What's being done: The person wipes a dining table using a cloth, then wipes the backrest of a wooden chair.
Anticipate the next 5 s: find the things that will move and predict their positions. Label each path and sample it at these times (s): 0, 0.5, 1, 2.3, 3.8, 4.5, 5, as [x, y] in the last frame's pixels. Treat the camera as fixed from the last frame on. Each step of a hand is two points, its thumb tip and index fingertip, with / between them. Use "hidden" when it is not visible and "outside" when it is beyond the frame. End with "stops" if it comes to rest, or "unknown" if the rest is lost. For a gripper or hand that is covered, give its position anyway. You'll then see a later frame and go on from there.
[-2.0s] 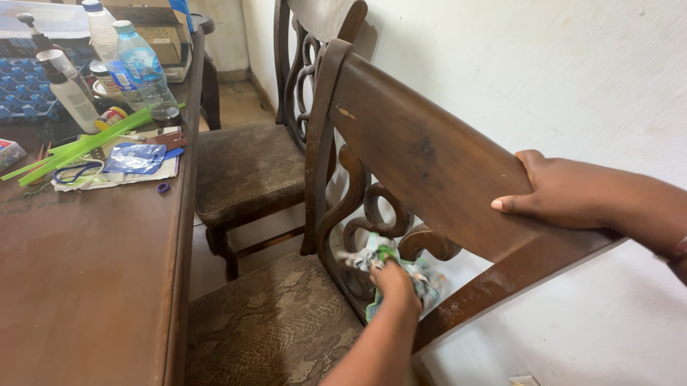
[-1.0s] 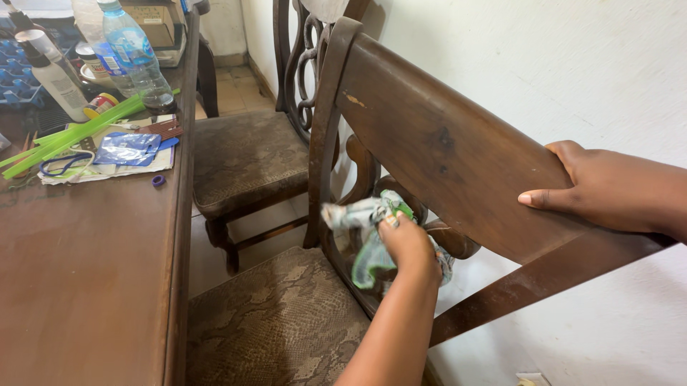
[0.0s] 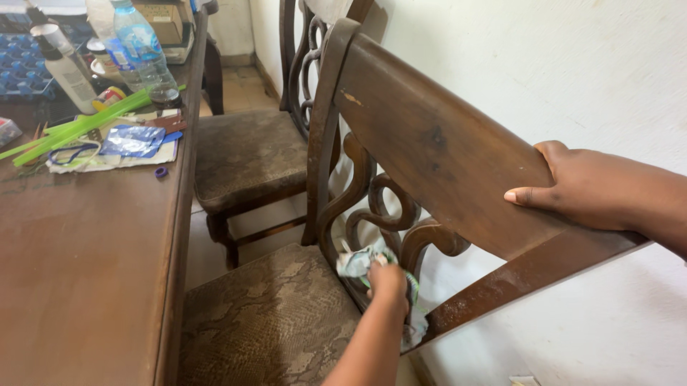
green and grey patterned cloth: [378, 279] [375, 271] [359, 235] [370, 289] [360, 228] [366, 230] [366, 220]
left hand: [385, 258]/[384, 259] [380, 265]/[368, 257] [371, 219]/[355, 219] [371, 271]/[365, 269] [371, 209]/[353, 216] [398, 220]/[369, 217] [405, 223]/[382, 201]

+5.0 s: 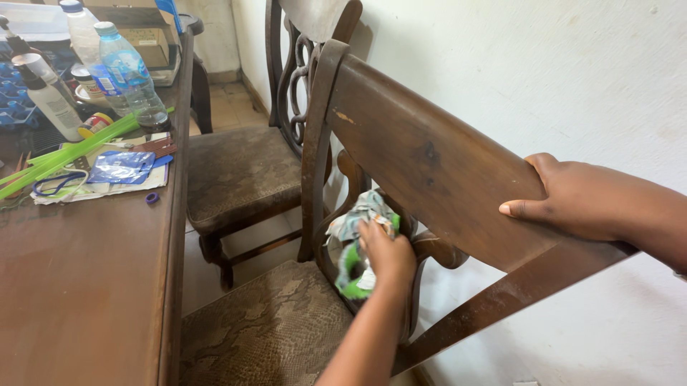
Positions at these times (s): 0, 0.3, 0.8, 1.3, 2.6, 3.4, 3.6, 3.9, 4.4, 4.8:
green and grey patterned cloth: [361, 236] [369, 226] [368, 233] [351, 184] [340, 215] [436, 273] [489, 253] [511, 225] [630, 196] [639, 223]
left hand: [400, 237]/[376, 215] [398, 221]/[359, 215] [397, 248]/[384, 223] [388, 167]/[349, 163] [346, 201]/[336, 216] [479, 270]/[443, 251] [562, 279]/[517, 250] [561, 254]/[522, 217] [531, 121]/[574, 119] [624, 200]/[610, 167]
right hand: [507, 209]/[536, 175] [509, 211]/[541, 173] [508, 210]/[537, 173] [509, 208]/[539, 168] [506, 205]/[534, 167] [505, 210]/[522, 138] [502, 209]/[521, 142] [501, 183]/[506, 143] [649, 183]/[646, 119] [675, 207]/[652, 182]

